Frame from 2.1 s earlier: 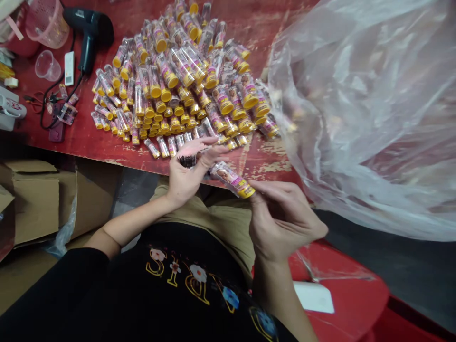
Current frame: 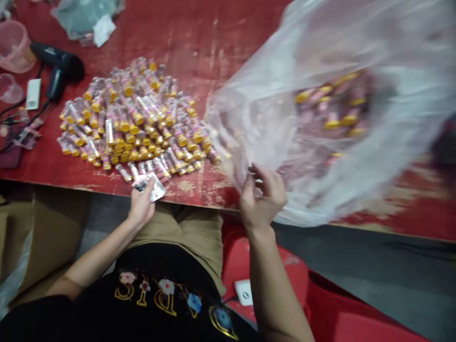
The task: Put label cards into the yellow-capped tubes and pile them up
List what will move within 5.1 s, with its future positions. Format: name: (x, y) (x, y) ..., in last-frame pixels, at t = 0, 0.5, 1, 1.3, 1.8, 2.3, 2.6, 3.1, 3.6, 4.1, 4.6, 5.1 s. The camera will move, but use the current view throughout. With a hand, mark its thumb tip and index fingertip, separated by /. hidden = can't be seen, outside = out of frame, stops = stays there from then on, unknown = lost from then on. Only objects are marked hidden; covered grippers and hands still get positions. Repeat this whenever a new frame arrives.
stack of printed labels: (150, 186) (144, 202) (139, 168) (145, 173) (147, 175) (151, 177) (149, 175) (142, 185) (172, 189) (185, 185) (183, 183) (183, 187)
yellow-capped clear tube: hidden hidden hidden hidden (163, 182) (171, 184) (168, 182) (160, 169) (160, 169) hidden hidden hidden
yellow-capped clear tube: hidden hidden hidden (175, 190) (179, 200) (188, 201) (184, 198) (182, 199) (209, 198) (225, 188) (220, 199) (213, 199)
left hand: (159, 174)/(154, 173) (150, 189)/(147, 186) (155, 166)/(148, 161) (157, 168)/(153, 163) (167, 175)/(158, 167) (172, 175)/(163, 168) (170, 172)/(160, 165) (151, 176)/(149, 170) (194, 183)/(182, 180) (208, 170)/(194, 176) (200, 165)/(192, 168) (209, 180)/(194, 180)

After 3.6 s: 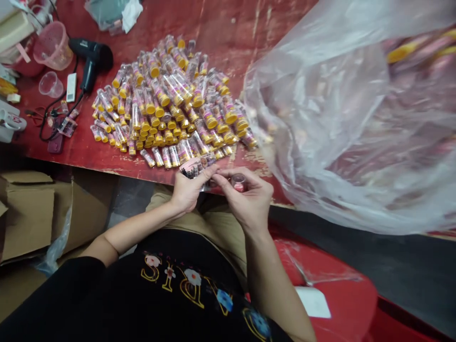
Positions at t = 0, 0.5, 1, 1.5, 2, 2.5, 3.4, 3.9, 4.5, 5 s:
stack of printed labels: (196, 171) (211, 167) (208, 167) (208, 169) (218, 182) (208, 177) (199, 162) (206, 167) (220, 154) (220, 159)
yellow-capped clear tube: (238, 181) (260, 171) (252, 181) (243, 179) (243, 175) (234, 181) (259, 102) (260, 108) (264, 158) (256, 170)
left hand: (221, 165)/(207, 163) (240, 150)/(222, 159) (230, 146)/(220, 151) (240, 159)/(222, 162) (257, 186)/(236, 182) (227, 156)/(221, 166) (222, 147)/(210, 159) (230, 154)/(218, 164) (270, 141)/(239, 151) (271, 150)/(237, 157)
right hand: (217, 174)/(222, 176) (240, 160)/(236, 170) (240, 183)/(249, 173) (239, 195)/(251, 166) (250, 192)/(263, 179) (247, 192)/(250, 183) (331, 125)/(335, 105) (257, 124)/(259, 114) (261, 176)/(268, 160) (256, 178)/(259, 169)

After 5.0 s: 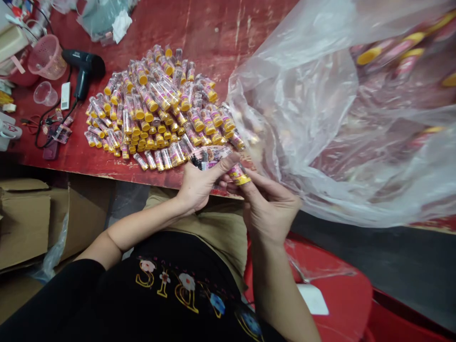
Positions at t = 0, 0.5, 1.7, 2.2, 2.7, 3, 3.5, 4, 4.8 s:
stack of printed labels: (205, 161) (204, 160) (201, 162) (200, 178) (226, 171) (220, 166) (212, 169) (204, 166) (206, 173)
large clear plastic bag of tubes: (351, 112) (351, 112) outside outside outside stops
yellow-capped clear tube: (235, 170) (232, 165) (256, 107) (256, 107) hidden hidden hidden hidden hidden
yellow-capped clear tube: hidden hidden hidden hidden hidden hidden (242, 166) (245, 162) (232, 166)
yellow-capped clear tube: hidden hidden hidden hidden hidden hidden (256, 179) (262, 170) (251, 187)
left hand: (249, 151)/(222, 159) (239, 150)/(219, 157) (226, 151)/(215, 157) (221, 172)/(212, 173) (259, 165)/(238, 164) (258, 157)/(241, 156) (242, 159)/(230, 159) (233, 149)/(221, 159) (236, 161)/(227, 165)
right hand: (239, 178)/(243, 169) (238, 175)/(236, 171) (336, 89)/(326, 83) unknown

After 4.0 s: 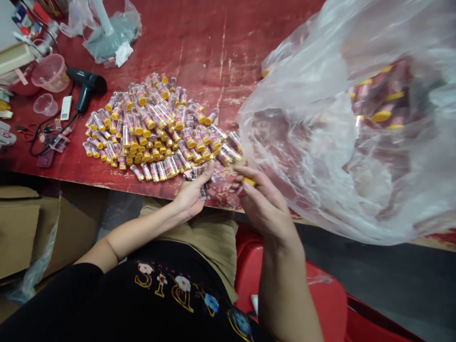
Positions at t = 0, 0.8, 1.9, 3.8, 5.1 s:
stack of printed labels: (197, 179) (199, 185) (191, 194) (201, 189) (209, 188)
yellow-capped clear tube: (232, 177) (221, 180) hidden hidden hidden
yellow-capped clear tube: (246, 184) (238, 199) (217, 198) hidden hidden
left hand: (222, 165)/(212, 173) (224, 176)/(217, 179) (203, 179)/(205, 188) (218, 177)/(212, 183) (238, 186)/(232, 176)
right hand: (244, 183)/(237, 175) (229, 188)/(229, 187) (220, 212)/(224, 195) unknown

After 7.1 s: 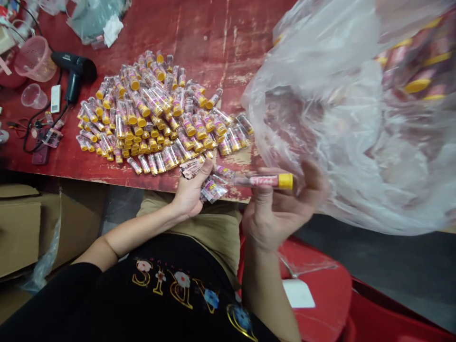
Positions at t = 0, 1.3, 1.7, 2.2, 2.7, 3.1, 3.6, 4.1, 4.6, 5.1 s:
stack of printed labels: (199, 176) (204, 184) (199, 175) (202, 180) (205, 183) (199, 182) (203, 185) (207, 187) (205, 185) (201, 183)
yellow-capped clear tube: (265, 181) (224, 183) (233, 191) (224, 199) (215, 201) (240, 195) (241, 193) (245, 191) (224, 201) (221, 205)
left hand: (219, 158)/(209, 161) (226, 166)/(218, 173) (217, 157)/(216, 161) (221, 163)/(221, 167) (228, 171)/(226, 177) (213, 166)/(217, 169) (220, 166)/(218, 170) (226, 170)/(220, 176) (233, 176)/(221, 183) (222, 168)/(214, 177)
right hand: (257, 185)/(281, 167) (236, 202)/(237, 196) (241, 202)/(243, 198) (233, 199)/(231, 195) (227, 197)/(222, 193) (245, 196)/(243, 192) (255, 196)/(252, 193) (255, 199)/(252, 195) (233, 202)/(230, 198) (233, 202)/(229, 199)

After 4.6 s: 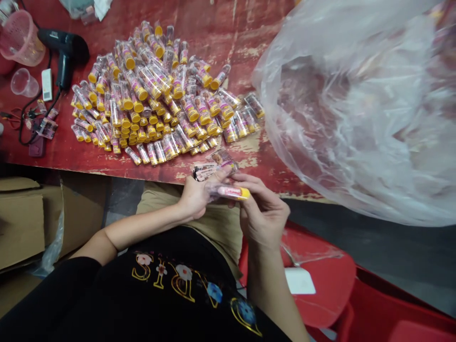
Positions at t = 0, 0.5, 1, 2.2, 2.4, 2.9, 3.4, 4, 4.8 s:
stack of printed labels: (207, 175) (203, 173) (205, 175) (215, 184) (216, 179) (200, 162) (210, 152) (206, 160) (189, 166)
yellow-capped clear tube: (228, 192) (225, 197) (257, 184) (233, 172) (233, 165) (243, 107) hidden hidden hidden
yellow-capped clear tube: hidden hidden hidden hidden hidden hidden outside (259, 171) (268, 177)
left hand: (239, 165)/(225, 173) (227, 156)/(218, 167) (227, 157)/(220, 160) (248, 176)/(228, 176) (243, 168)/(227, 170) (226, 149)/(213, 154) (246, 147)/(219, 158) (235, 153)/(218, 157) (215, 156)/(202, 166)
right hand: (237, 193)/(234, 189) (237, 193)/(234, 190) (275, 189)/(269, 183) (240, 184)/(247, 180) (245, 173)/(248, 169) (222, 167)/(225, 165) outside/(441, 11) (239, 157)/(246, 148) (276, 183)/(288, 164)

